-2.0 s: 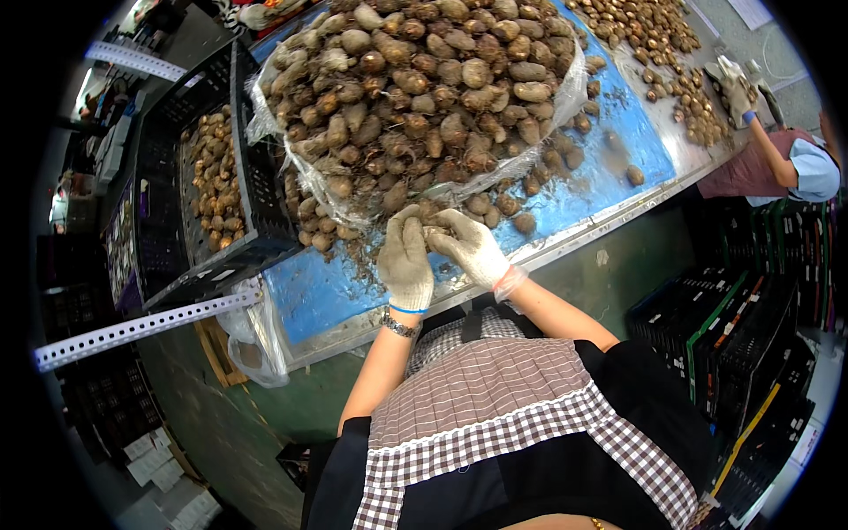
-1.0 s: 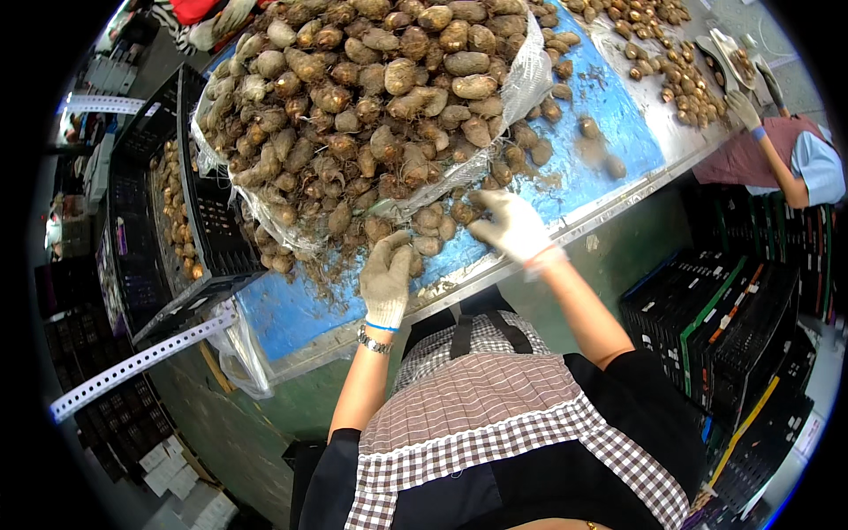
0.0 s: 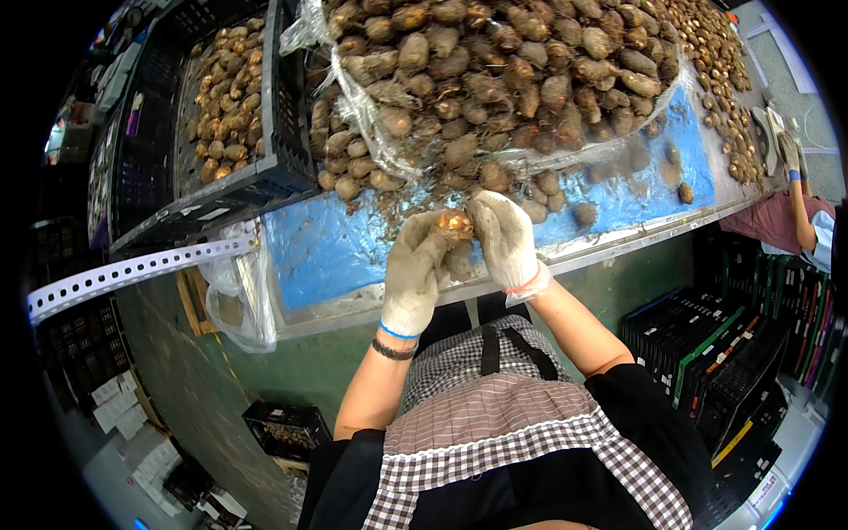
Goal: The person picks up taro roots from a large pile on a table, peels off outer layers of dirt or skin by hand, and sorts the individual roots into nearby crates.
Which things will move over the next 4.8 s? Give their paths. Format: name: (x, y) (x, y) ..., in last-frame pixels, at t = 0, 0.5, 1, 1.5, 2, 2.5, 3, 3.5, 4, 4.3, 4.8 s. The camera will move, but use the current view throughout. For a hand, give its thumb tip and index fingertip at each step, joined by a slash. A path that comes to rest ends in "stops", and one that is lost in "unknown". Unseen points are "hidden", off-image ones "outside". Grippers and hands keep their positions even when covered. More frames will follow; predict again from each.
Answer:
brown taro root with orange tip: (454, 225) (420, 245) (408, 225) (409, 226) (415, 212) (417, 229) (434, 226) (457, 217) hidden hidden hidden
oblong hairy taro root: hidden hidden hidden hidden hidden hidden hidden hidden (507, 222) (505, 221) (465, 234)
left hand: (440, 236)/(449, 218) (395, 236)/(412, 221) (386, 229)/(407, 217) (403, 226)/(398, 210) (383, 202)/(397, 184) (394, 197)/(415, 205) (432, 219)/(425, 204) (432, 217)/(426, 204) (516, 240)/(502, 223) (496, 216)/(501, 206) (449, 227)/(457, 207)
right hand: (472, 213)/(466, 207) (424, 248)/(408, 224) (430, 241)/(426, 214) (421, 209)/(419, 210) (414, 213)/(416, 195) (425, 245)/(421, 211) (438, 197)/(423, 207) (456, 221)/(452, 199) (670, 183)/(655, 165) (504, 242)/(515, 196) (464, 233)/(461, 215)

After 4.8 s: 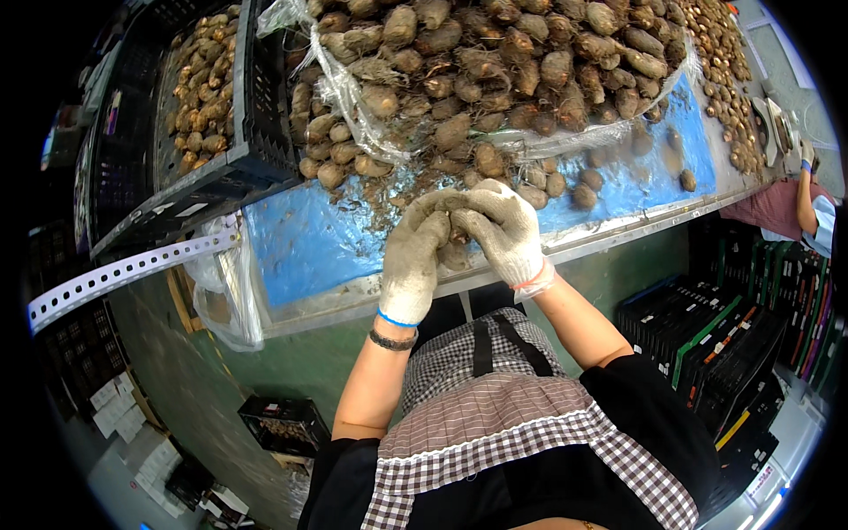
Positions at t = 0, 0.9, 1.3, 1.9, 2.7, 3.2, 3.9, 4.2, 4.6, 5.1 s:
oblong hairy taro root: (457, 223) (404, 209) (409, 222) (419, 219) (428, 219) (427, 212) (430, 212) (434, 216) (441, 228) (442, 235)
left hand: (439, 215)/(448, 194) (406, 228)/(392, 186) (424, 233)/(408, 195) (419, 236)/(398, 194) (422, 215)/(413, 198) (384, 193)/(390, 189) (427, 213)/(417, 186) (438, 225)/(427, 194) (442, 236)/(437, 205) (436, 243)/(433, 207)
right hand: (456, 222)/(452, 203) (422, 216)/(431, 204) (420, 209)/(422, 200) (442, 207)/(445, 209) (430, 232)/(425, 191) (433, 238)/(434, 191) (442, 223)/(439, 186) (455, 193)/(457, 177) (448, 210)/(445, 195) (456, 189)/(461, 188)

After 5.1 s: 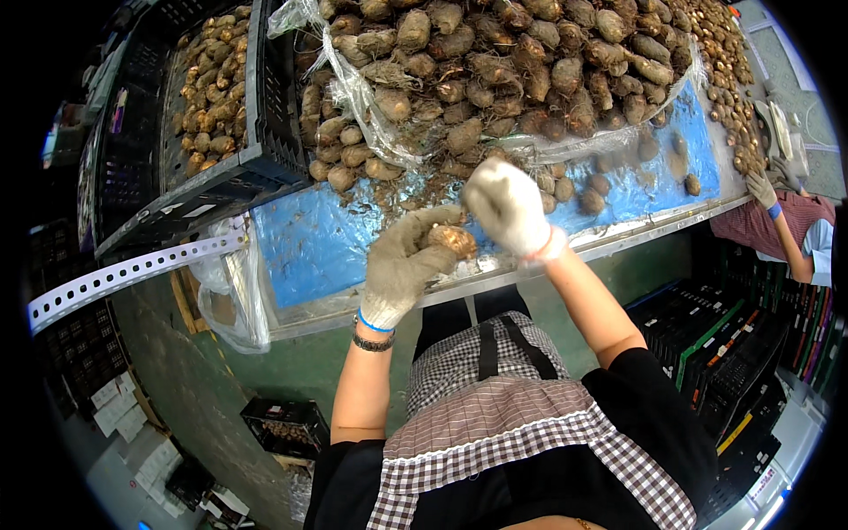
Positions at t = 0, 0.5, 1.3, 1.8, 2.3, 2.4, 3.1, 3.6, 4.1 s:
oblong hairy taro root: (452, 240) (443, 227) (446, 213) (477, 201) (518, 202) (534, 195) (682, 160) hidden hidden
round hairy taro root: (592, 201) (592, 201) (592, 201) (592, 201) (592, 201) (592, 201) (592, 201) (564, 196) (456, 216)
left hand: (446, 248)/(442, 212) (443, 238)/(425, 200) (421, 209)/(443, 191) (474, 215)/(456, 180) (478, 179)/(474, 173) (471, 178)/(466, 171) (511, 195)/(505, 186) (541, 212)/(531, 180) (471, 231)/(445, 188)
right hand: (465, 195)/(470, 193) (465, 185)/(470, 183) (461, 207)/(454, 185) (483, 212)/(497, 154) (517, 219)/(546, 154) (536, 216)/(562, 154) (682, 179)/(673, 172) (564, 217)/(565, 184) (482, 186)/(484, 177)

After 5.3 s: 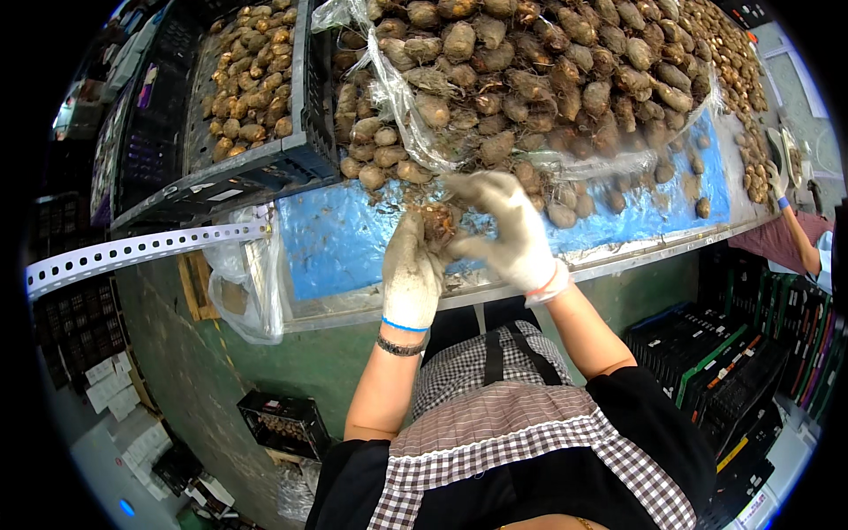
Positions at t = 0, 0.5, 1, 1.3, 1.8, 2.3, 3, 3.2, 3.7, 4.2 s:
round hairy taro root: (439, 221) (443, 218) (450, 216) (446, 206) (454, 205) (448, 222) (459, 228) (458, 229) (443, 229) (440, 226)
left hand: (407, 218)/(431, 203) (407, 219)/(443, 203) (424, 213)/(452, 198) (412, 205)/(442, 191) (464, 222)/(457, 182) (459, 237)/(438, 193) (479, 248)/(462, 192) (474, 248)/(451, 197) (464, 242)/(438, 202) (452, 241)/(427, 199)
right hand: (454, 242)/(450, 182) (475, 197)/(472, 183) (455, 219)/(463, 204) (454, 255)/(459, 240) (471, 197)/(472, 181) (471, 231)/(458, 202) (476, 233)/(473, 201) (484, 187)/(487, 174) (475, 183)/(486, 178) (482, 186)/(494, 174)

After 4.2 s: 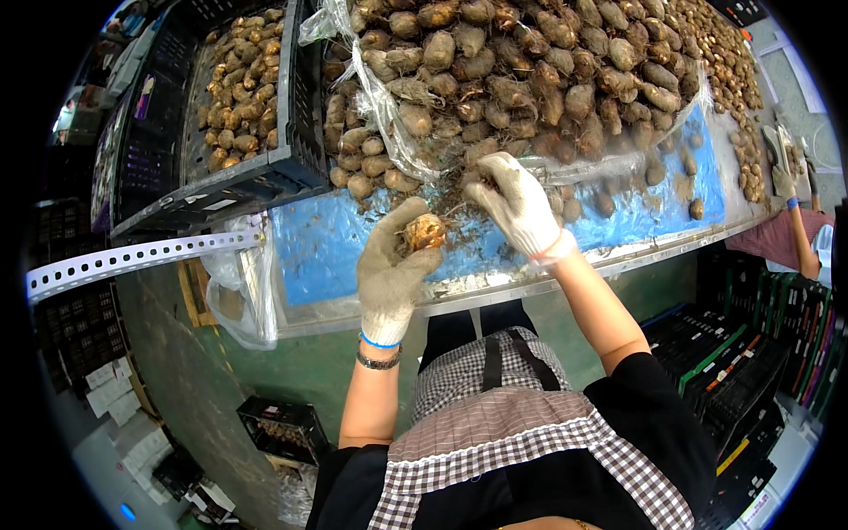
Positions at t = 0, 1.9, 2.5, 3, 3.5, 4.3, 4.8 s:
round hairy taro root: (424, 233) (431, 233) (428, 229) (425, 231) (427, 222) (433, 220) (444, 230)
left hand: (436, 248)/(413, 206) (443, 249)/(423, 208) (437, 245)/(426, 201) (402, 233)/(435, 216) (408, 224)/(435, 206) (404, 218)/(433, 200) (440, 237)/(450, 224)
right hand: (465, 193)/(477, 181) (442, 228)/(439, 202) (468, 191)/(476, 174) (441, 223)/(439, 206) (448, 205)/(453, 193) (448, 227)/(451, 201) (458, 215)/(462, 199)

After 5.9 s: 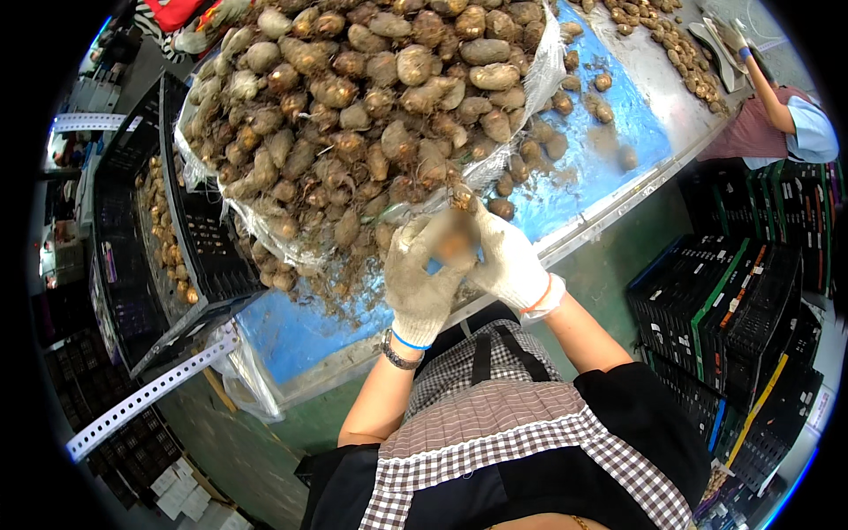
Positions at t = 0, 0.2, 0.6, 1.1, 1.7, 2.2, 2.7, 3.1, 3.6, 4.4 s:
round hairy taro root: (454, 246) (471, 231) (503, 209) (522, 194) (537, 169) hidden hidden hidden hidden hidden
plump brown taro root: hidden hidden hidden hidden hidden (442, 247) (402, 268) (347, 311) (324, 325) (333, 312)
left hand: (466, 257)/(443, 219) (483, 238)/(471, 207) (459, 197)/(462, 191) (503, 189)/(501, 173) (457, 189)/(463, 196) (444, 245)/(445, 234) (401, 286)/(383, 245) (337, 316)/(330, 290) (296, 314)/(299, 311) (319, 317)/(312, 305)
right hand: (456, 258)/(460, 193) (472, 248)/(480, 177) (496, 229)/(515, 159) (504, 220)/(526, 142) (547, 179)/(534, 165) (614, 161)/(624, 144) (425, 264)/(419, 240) (345, 286)/(339, 282) (327, 342)/(311, 282) (334, 331)/(325, 263)

